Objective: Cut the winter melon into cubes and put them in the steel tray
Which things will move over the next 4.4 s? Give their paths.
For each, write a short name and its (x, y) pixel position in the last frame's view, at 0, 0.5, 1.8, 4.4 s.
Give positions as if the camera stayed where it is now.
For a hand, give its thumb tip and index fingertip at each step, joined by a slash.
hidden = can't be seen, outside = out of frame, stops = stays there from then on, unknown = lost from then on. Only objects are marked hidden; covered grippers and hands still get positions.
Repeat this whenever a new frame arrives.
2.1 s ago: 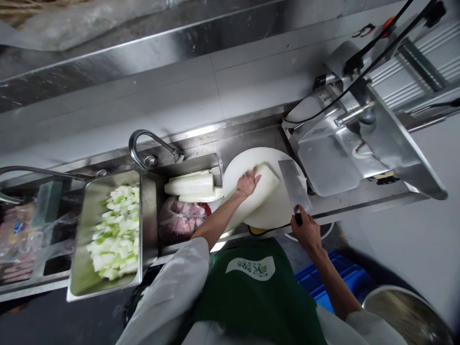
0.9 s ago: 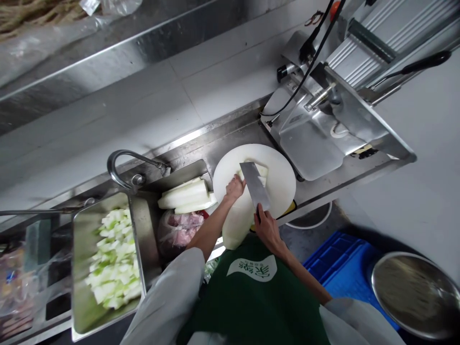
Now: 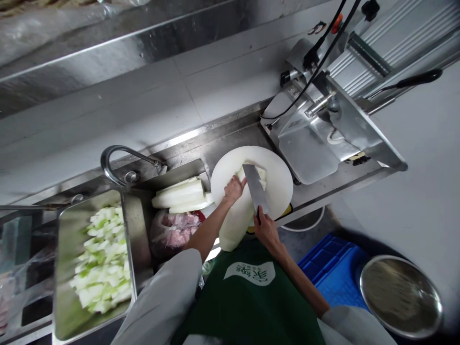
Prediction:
steel cleaver with black handle: (256, 190) (258, 187) (249, 200) (291, 174)
long peeled winter melon slab: (239, 211) (239, 209) (245, 191) (239, 186)
left hand: (246, 178)/(237, 179) (247, 177)/(237, 179) (248, 217)/(244, 197) (256, 205)/(243, 197)
right hand: (255, 215)/(258, 204) (256, 214)/(260, 204) (259, 222)/(251, 211) (304, 193)/(301, 188)

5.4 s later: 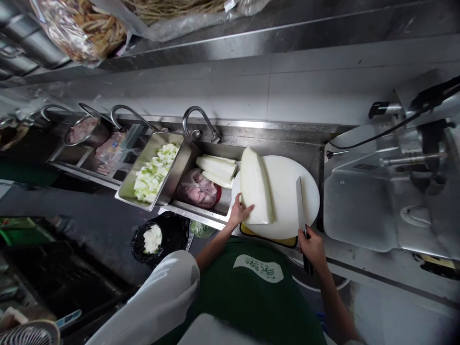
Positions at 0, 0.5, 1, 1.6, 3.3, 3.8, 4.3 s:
steel cleaver with black handle: (300, 206) (300, 204) (302, 204) (305, 207) (304, 205) (307, 206) (311, 207)
long peeled winter melon slab: (256, 187) (256, 188) (267, 180) (288, 185) hidden (269, 203) (258, 190)
left hand: (254, 206)/(243, 194) (264, 203)/(251, 199) (268, 202)/(259, 191) (286, 211)/(278, 186) unknown
right hand: (298, 229)/(298, 225) (298, 228)/(296, 225) (300, 227)/(299, 232) (305, 230)/(305, 239) (307, 230)/(304, 236) unknown

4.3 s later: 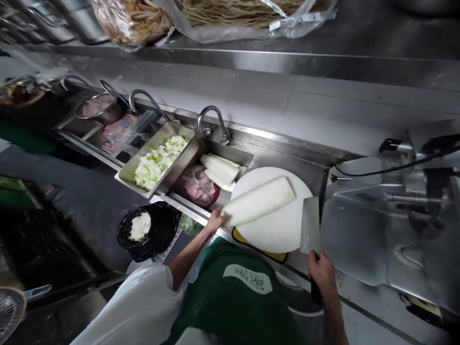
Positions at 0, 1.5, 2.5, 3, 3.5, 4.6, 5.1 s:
steel cleaver with black handle: (310, 227) (312, 228) (295, 233) (281, 192) (271, 174) (285, 211) (285, 222)
long peeled winter melon slab: (260, 200) (270, 217) stops
left hand: (234, 217)/(231, 211) (274, 254)/(275, 258) (268, 189)/(265, 178) (272, 188)/(273, 189) stops
right hand: (312, 251)/(310, 262) (310, 254)/(307, 260) (304, 254)/(302, 258) (289, 212)/(290, 215) (278, 195)/(279, 198) (293, 226)/(294, 231) (291, 245)/(291, 249)

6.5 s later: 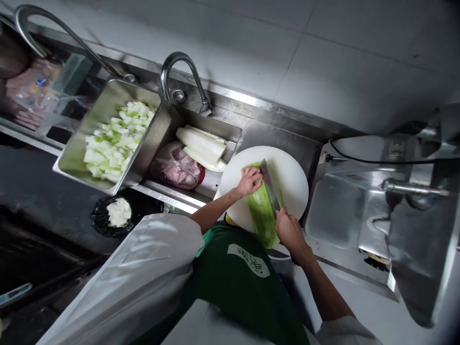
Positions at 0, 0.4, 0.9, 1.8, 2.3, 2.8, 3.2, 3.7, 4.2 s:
steel cleaver with black handle: (270, 186) (258, 157) (274, 201) (274, 220) (275, 234) (274, 233) (268, 208) (260, 190) (252, 161)
left hand: (261, 179)/(262, 179) (261, 180)/(262, 180) (260, 179)/(261, 179) (260, 178)/(261, 179) (260, 178)/(260, 178) (260, 179)/(259, 178) (243, 185)/(242, 186) (256, 184)/(257, 185) (253, 184)/(257, 186)
right hand: (278, 215)/(277, 216) (263, 179)/(263, 181) (280, 222)/(280, 226) (278, 244)/(278, 245) (281, 262)/(280, 261) (281, 262)/(280, 262) (274, 240)/(274, 241) (270, 224)/(268, 218) (257, 183)/(258, 183)

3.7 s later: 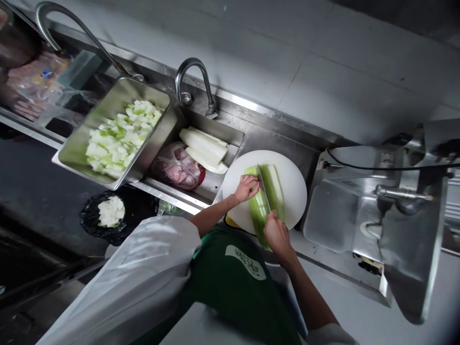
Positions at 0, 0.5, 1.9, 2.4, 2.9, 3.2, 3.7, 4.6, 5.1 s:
steel cleaver with black handle: (264, 191) (256, 162) (273, 229) (270, 235) (267, 241) (270, 241) (263, 211) (258, 185) (255, 171)
left hand: (259, 185)/(260, 186) (257, 185)/(260, 187) (258, 186)/(258, 187) (257, 186)/(257, 185) (257, 186)/(257, 185) (257, 191)/(258, 187) (244, 192)/(245, 193) (253, 185)/(256, 186) (253, 188)/(257, 189)
right hand: (273, 223)/(270, 218) (261, 184)/(261, 184) (279, 270)/(277, 267) (279, 273)/(276, 268) (272, 267)/(269, 269) (274, 268)/(270, 265) (267, 247)/(266, 242) (264, 217)/(262, 211) (258, 198)/(259, 195)

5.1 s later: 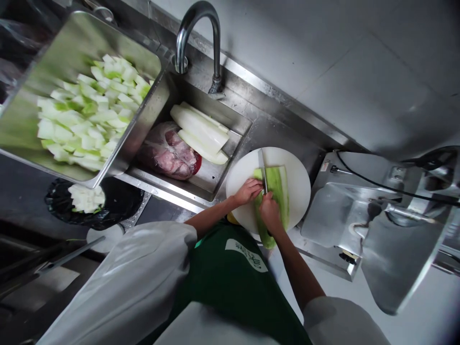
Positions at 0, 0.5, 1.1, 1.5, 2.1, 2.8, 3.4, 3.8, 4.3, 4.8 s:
steel cleaver with black handle: (263, 172) (269, 213) (265, 206) (264, 204) (266, 230) (260, 230) (297, 277) (295, 269) (298, 252) (300, 247)
long peeled winter melon slab: (272, 203) (271, 203) (272, 201) (272, 204) (271, 205) (275, 208) (274, 212) (274, 215) (271, 209) (266, 216)
left hand: (262, 192)/(264, 192) (261, 192)/(264, 191) (262, 191)/(263, 190) (262, 202)/(262, 201) (262, 213)/(263, 211) (260, 213)/(261, 210) (263, 212)/(288, 209) (257, 210)/(280, 205) (253, 209)/(277, 194) (249, 220)/(265, 196)
right hand: (265, 201)/(265, 198) (271, 248)/(272, 243) (266, 234)/(266, 233) (266, 237)/(265, 230) (269, 268)/(269, 259) (264, 264)/(262, 266) (279, 294)/(276, 296) (279, 285)/(276, 285) (286, 270)/(281, 269) (290, 267)/(286, 266)

